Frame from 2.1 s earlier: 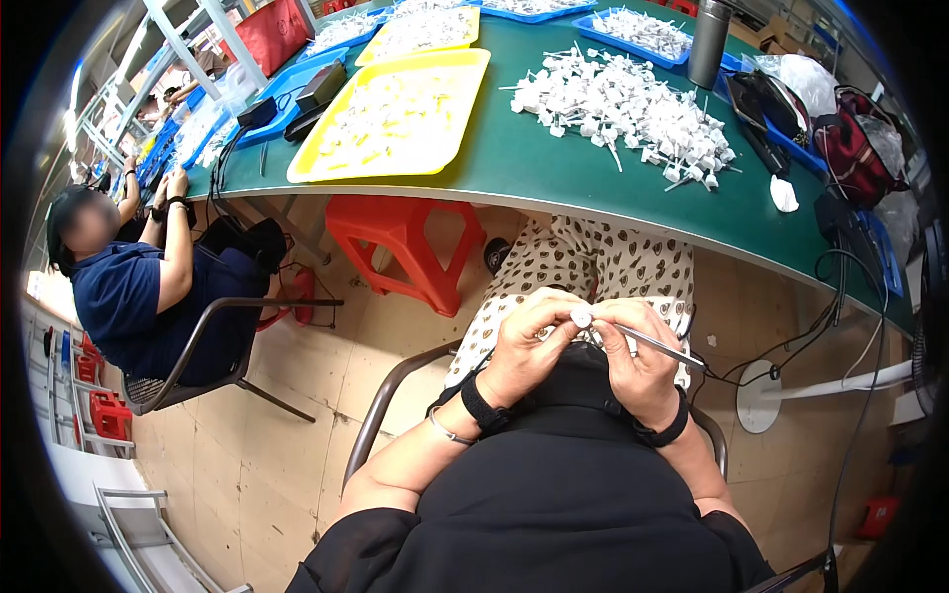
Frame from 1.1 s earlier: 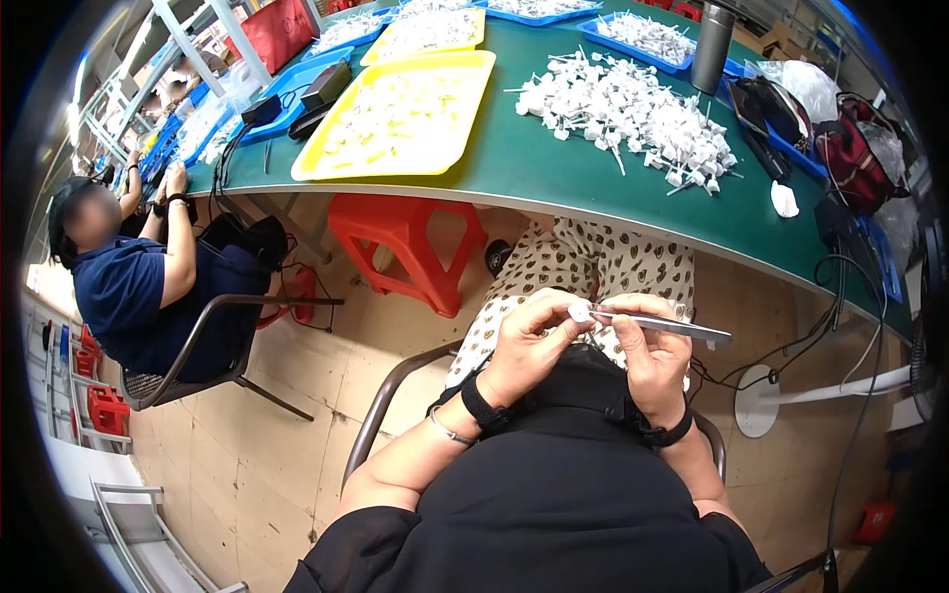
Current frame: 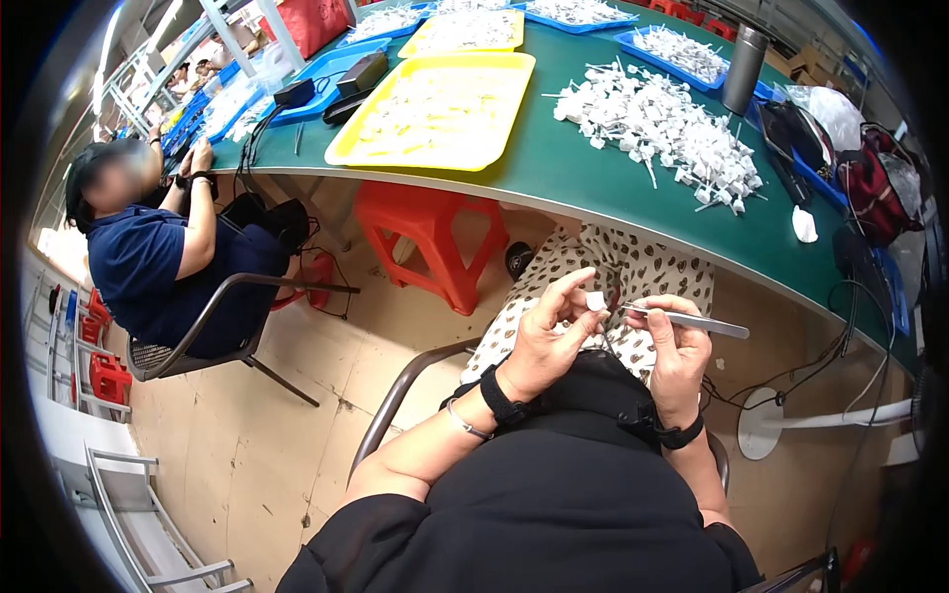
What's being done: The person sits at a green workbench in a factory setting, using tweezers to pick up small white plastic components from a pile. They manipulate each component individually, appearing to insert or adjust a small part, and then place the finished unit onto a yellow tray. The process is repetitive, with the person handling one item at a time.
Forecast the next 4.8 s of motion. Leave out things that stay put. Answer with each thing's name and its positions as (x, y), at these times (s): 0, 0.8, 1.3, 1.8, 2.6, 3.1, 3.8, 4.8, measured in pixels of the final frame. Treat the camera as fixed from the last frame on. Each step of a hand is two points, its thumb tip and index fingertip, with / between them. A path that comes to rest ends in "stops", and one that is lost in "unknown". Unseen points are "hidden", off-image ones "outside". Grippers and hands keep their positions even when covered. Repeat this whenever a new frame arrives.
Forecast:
metal tweezers: (687, 320) (678, 320) (675, 321) (678, 318) (685, 300) (684, 314) (678, 331) (671, 336)
small white plastic component: hidden hidden hidden hidden (629, 286) (609, 313) (608, 319) (608, 329)
left hand: (594, 316)/(594, 280) (596, 319)/(594, 301) (450, 97)/(432, 76) (590, 141)/(603, 133) (624, 297)/(627, 290) (610, 323)/(612, 315) (608, 326)/(611, 316) (606, 332)/(612, 322)
right hand: (650, 313)/(646, 300) (643, 316)/(641, 304) (636, 316)/(634, 305) (640, 315)/(638, 304) (698, 299)/(675, 290) (655, 309)/(647, 298) (632, 317)/(630, 312) (626, 324)/(624, 321)

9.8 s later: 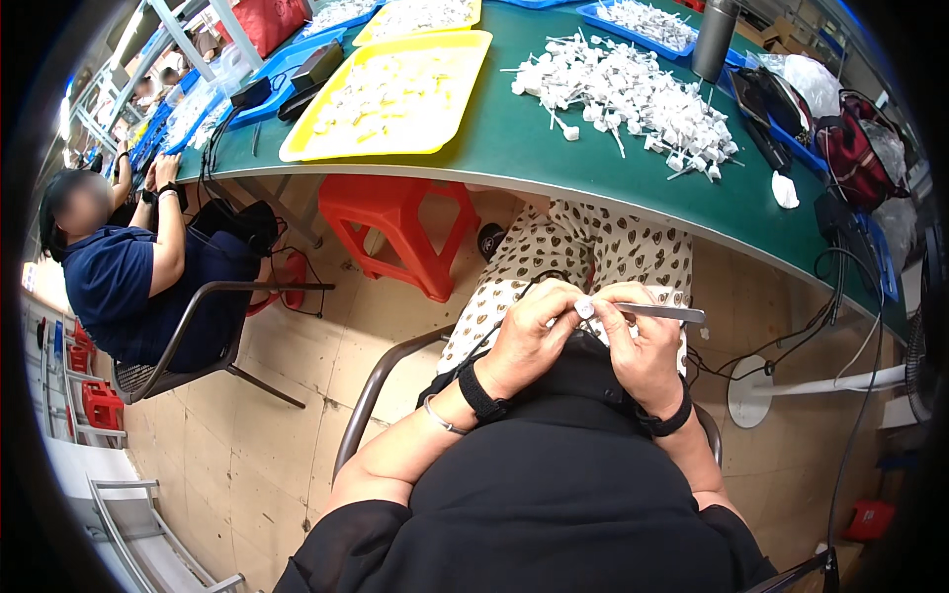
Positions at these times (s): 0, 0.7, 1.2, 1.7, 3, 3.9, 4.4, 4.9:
metal tweezers: (649, 310) (657, 306) (660, 302) (658, 301) (675, 290) (662, 306) (658, 307) (663, 299)
small white plastic component: (571, 132) (571, 132) (571, 132) (571, 132) hidden (587, 296) stops
left hand: (583, 314)/(587, 304) (578, 304)/(581, 297) (578, 302)/(584, 293) (577, 301)/(585, 292) (567, 99)/(567, 92) (590, 306)/(593, 300) stops
right hand: (600, 304)/(598, 300) (605, 300)/(610, 289) (610, 296)/(610, 287) (609, 294)/(609, 288) (637, 287)/(633, 275) (608, 298)/(607, 289) (605, 297)/(603, 290) (614, 295)/(608, 292)

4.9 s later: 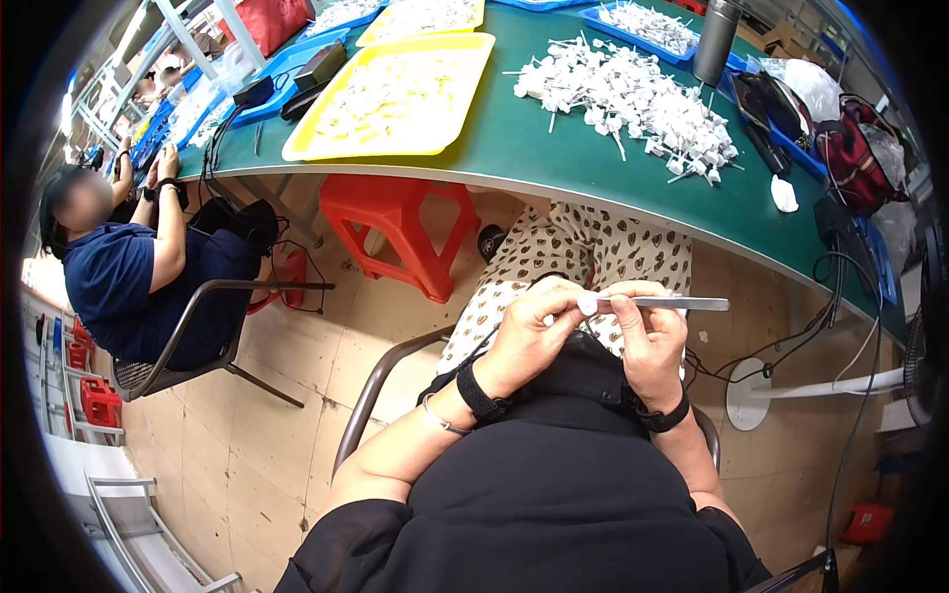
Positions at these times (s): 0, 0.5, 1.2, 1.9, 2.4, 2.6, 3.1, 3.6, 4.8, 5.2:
metal tweezers: (663, 301) (620, 296) (607, 288) (637, 298) (639, 296) (636, 298) (675, 278) (671, 302) (662, 318) (666, 314)
left hand: (587, 310)/(594, 302) (585, 309)/(594, 296) (572, 301)/(579, 306) (598, 328)/(607, 292) (599, 328)/(600, 296) (598, 331)/(601, 304) (593, 317)/(591, 309) stops
right hand: (614, 296)/(608, 294) (593, 308)/(574, 296) (586, 311)/(581, 322) (606, 313)/(591, 310) (607, 311)/(591, 310) (606, 313)/(588, 312) (680, 275)/(640, 256) (621, 308)/(617, 294) (603, 310)/(607, 300) (606, 311)/(606, 302)

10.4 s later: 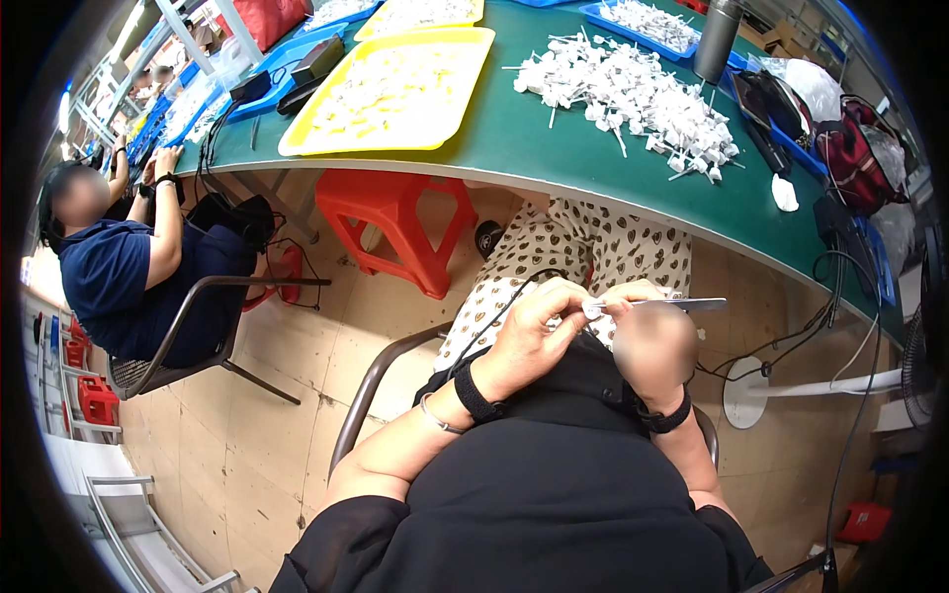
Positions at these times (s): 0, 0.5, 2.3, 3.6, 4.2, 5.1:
metal tweezers: (663, 304) (663, 297) (668, 297) (662, 289) (661, 280) (669, 282)
left hand: (586, 316)/(590, 306) (588, 319)/(592, 308) (589, 313)/(589, 305) (586, 312)/(587, 304) (584, 306)/(585, 282) (567, 112)/(544, 105)
right hand: (605, 300)/(605, 300) (611, 297)/(607, 299) (625, 293)/(616, 290) (631, 284)/(617, 280) (641, 272)/(623, 273) (641, 276)/(624, 277)

